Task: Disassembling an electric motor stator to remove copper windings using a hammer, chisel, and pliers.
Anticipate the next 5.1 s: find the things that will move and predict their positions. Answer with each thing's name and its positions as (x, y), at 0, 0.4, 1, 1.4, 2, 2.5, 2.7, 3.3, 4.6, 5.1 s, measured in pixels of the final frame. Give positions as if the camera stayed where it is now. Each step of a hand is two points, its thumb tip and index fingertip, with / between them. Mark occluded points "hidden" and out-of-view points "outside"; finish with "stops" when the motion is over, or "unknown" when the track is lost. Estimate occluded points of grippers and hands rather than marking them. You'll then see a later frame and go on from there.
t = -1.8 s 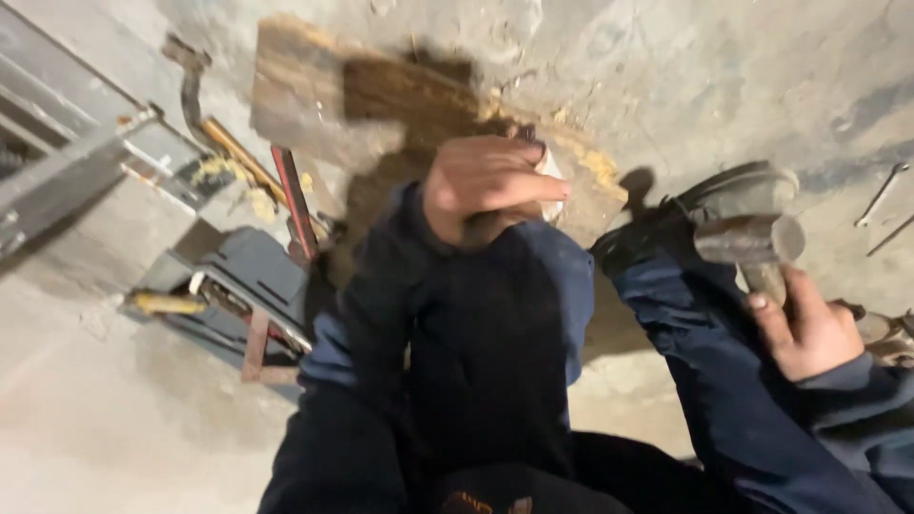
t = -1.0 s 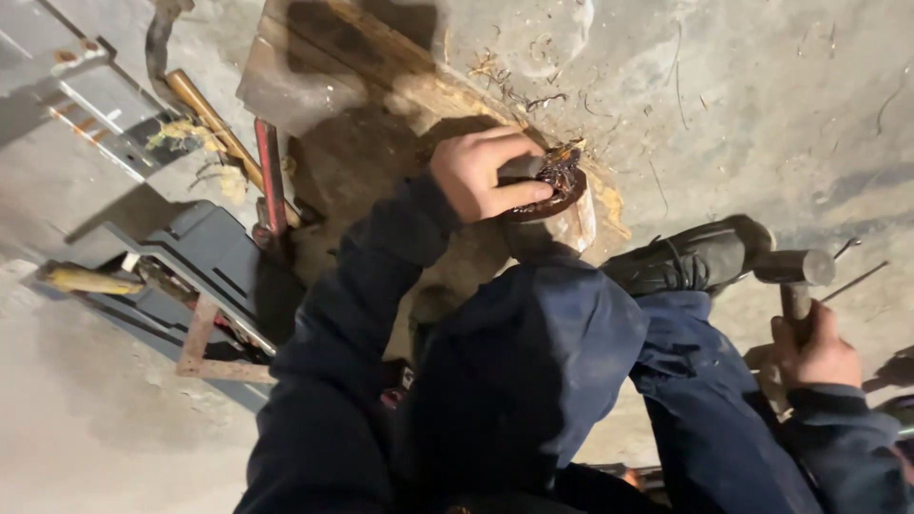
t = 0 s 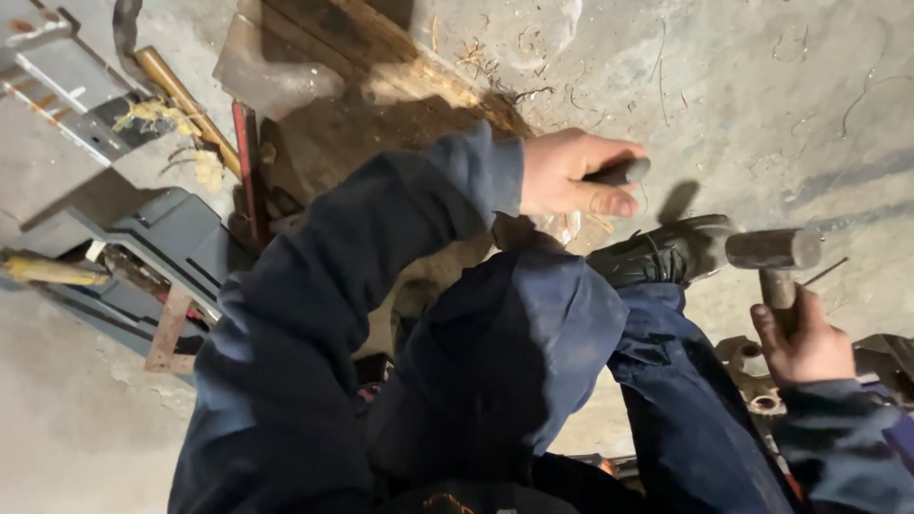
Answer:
short sledgehammer with wooden handle: (777, 286) (735, 194) outside (796, 213) (735, 215) (723, 209) (723, 210) (808, 247) outside (772, 270)
flat steel chisel: (617, 171) (608, 162) (589, 155) (473, 192) (517, 153) (479, 173) (457, 148) (604, 171) (561, 99) (607, 131)
motor stator with copper windings: (550, 221) (550, 221) (550, 221) (550, 221) (549, 188) (518, 187) (539, 206) stops
left hand: (632, 216)/(627, 189) (632, 174)/(619, 160) (611, 165)/(613, 143) (547, 195)/(526, 203) (550, 177)/(527, 138) (505, 189)/(499, 141) (491, 144)/(501, 122) (629, 208)/(612, 199) (637, 114)/(696, 36) (635, 158)/(639, 150)
right hand: (758, 312)/(788, 291) (729, 228)/(764, 190) (887, 235)/(844, 265) (787, 242)/(816, 228) (735, 238)/(756, 224) (741, 231)/(751, 220) (728, 234)/(749, 221) (791, 281)/(806, 254) outside (765, 300)/(781, 270)

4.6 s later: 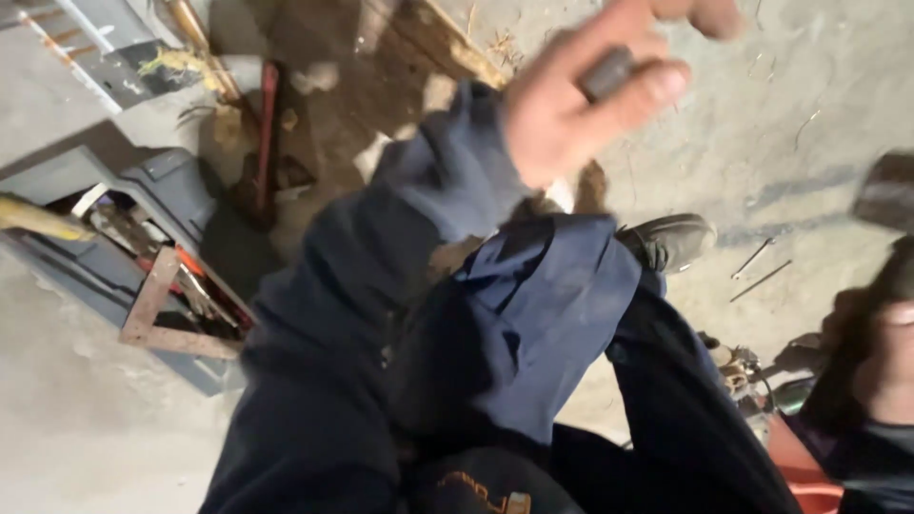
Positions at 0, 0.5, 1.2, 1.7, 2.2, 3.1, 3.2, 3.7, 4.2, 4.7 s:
short sledgehammer with wooden handle: (895, 236) (728, 256) (779, 137) (675, 152) (686, 177) (709, 227) stops
flat steel chisel: (607, 74) (604, 130) (613, 132) (579, 109) (544, 85) (492, 203) (489, 191) (422, 164) (494, 197) (509, 189)
motor stator with copper windings: (560, 193) (560, 193) (560, 193) (560, 193) (560, 193) (514, 221) (505, 216) (482, 198) (492, 223) (494, 222)
left hand: (663, 88)/(710, 31) (627, 153)/(629, 147) (639, 153)/(612, 159) (622, 158)/(599, 164) (576, 97)/(555, 117) (506, 207)/(507, 182) (501, 194)/(513, 171) (452, 167)/(465, 145) (529, 219)/(552, 218) (536, 210)/(552, 189)
right hand: (897, 310)/(863, 303) (718, 290)/(728, 267) (757, 184)/(767, 149) (696, 204)/(705, 198) unknown

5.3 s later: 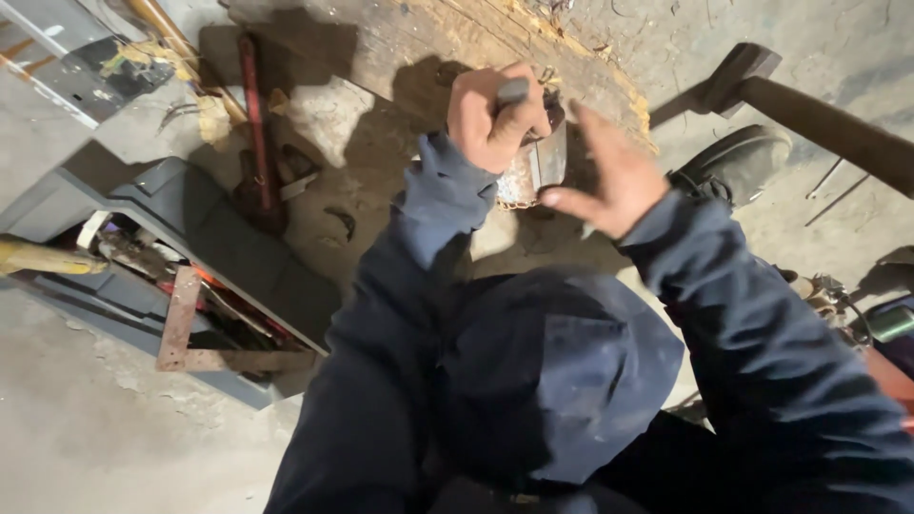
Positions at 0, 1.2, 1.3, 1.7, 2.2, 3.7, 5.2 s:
short sledgehammer with wooden handle: (811, 123) (780, 94) (739, 79) outside outside (614, 225) (701, 150)
flat steel chisel: (511, 94) (555, 104) (549, 101) (556, 113) (553, 117) (478, 146) (511, 149)
left hand: (532, 103)/(536, 116) (561, 98)/(555, 77) (559, 103)/(553, 74) (570, 111)/(567, 91) (573, 118)/(571, 96) (504, 150)/(517, 142) (539, 120)/(527, 112)
right hand: (552, 198)/(589, 101) (782, 153)/(835, 72) (739, 160)/(778, 82) (834, 165)/(824, 138) (691, 200)/(720, 129) (625, 266)/(629, 209) (660, 210)/(665, 119)

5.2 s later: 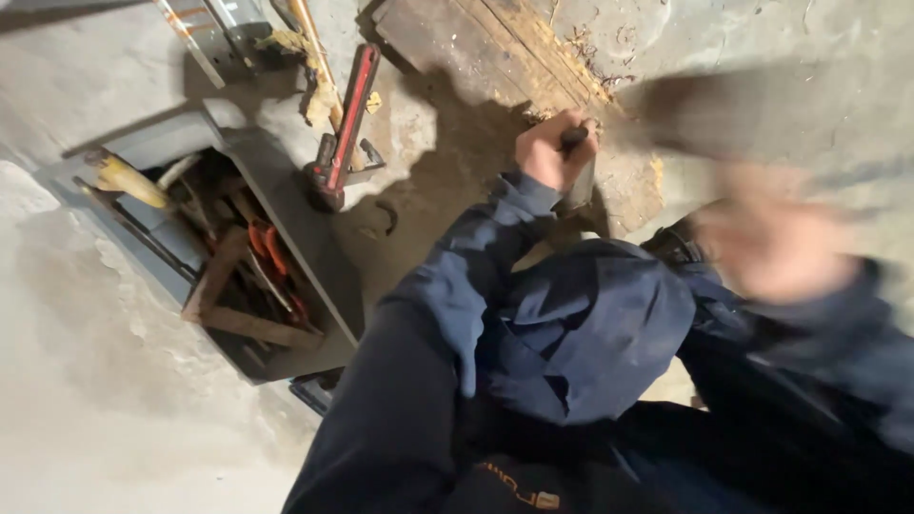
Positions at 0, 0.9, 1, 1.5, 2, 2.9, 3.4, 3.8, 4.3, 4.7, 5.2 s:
short sledgehammer with wooden handle: (728, 150) (716, 222) (719, 224) (867, 40) (868, 74) (716, 162) (730, 152) (752, 157) stops
flat steel chisel: (573, 138) (574, 70) (614, 72) (606, 95) (584, 117) (593, 130) (460, 18) (488, 31) stops
motor stator with copper windings: (576, 183) (576, 183) (576, 183) (576, 183) (576, 183) (576, 183) (576, 183) (598, 107) (645, 106) outside hidden
left hand: (591, 126)/(583, 118) (586, 87)/(592, 96) (613, 93)/(613, 99) (615, 110)/(605, 100) (595, 124)/(581, 122) (622, 148)/(608, 148) (526, 51)/(528, 34) (583, 92)/(587, 57) (639, 76)/(642, 32) (889, 303)/(820, 107) unknown
right hand: (687, 201)/(701, 127) (719, 248)/(737, 200) (723, 250)/(740, 200) (730, 151)/(760, 79) (702, 186)/(704, 135) (719, 180)/(731, 161) (732, 150)/(743, 135) (559, 162)/(639, 61) (608, 155)/(670, 58) outside unknown

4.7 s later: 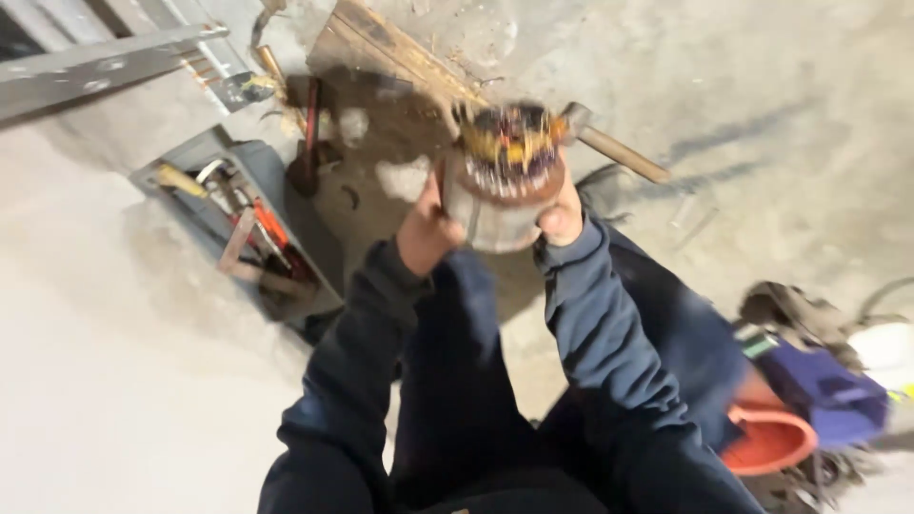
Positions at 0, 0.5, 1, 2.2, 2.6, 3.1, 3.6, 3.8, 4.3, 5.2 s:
motor stator with copper windings: (503, 178) hidden hidden outside outside outside outside outside outside outside
right hand: (547, 224)/(526, 121) outside unknown

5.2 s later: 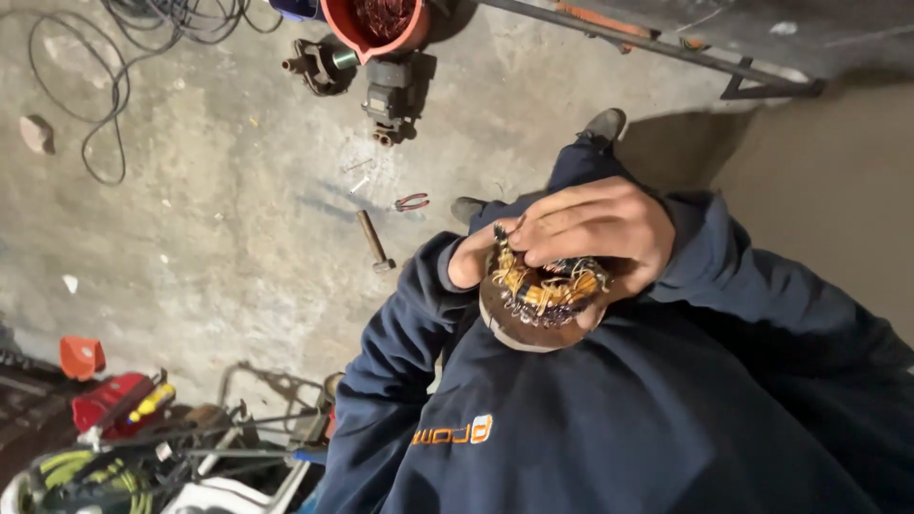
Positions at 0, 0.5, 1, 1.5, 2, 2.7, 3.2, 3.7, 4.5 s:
motor stator with copper windings: (543, 293) (825, 155) outside outside outside outside outside outside outside
left hand: (472, 259)/(555, 222) (778, 95)/(820, 91) outside outside outside outside outside outside outside
right hand: (583, 327)/(539, 253) (906, 178)/(847, 93) outside outside outside outside outside outside outside

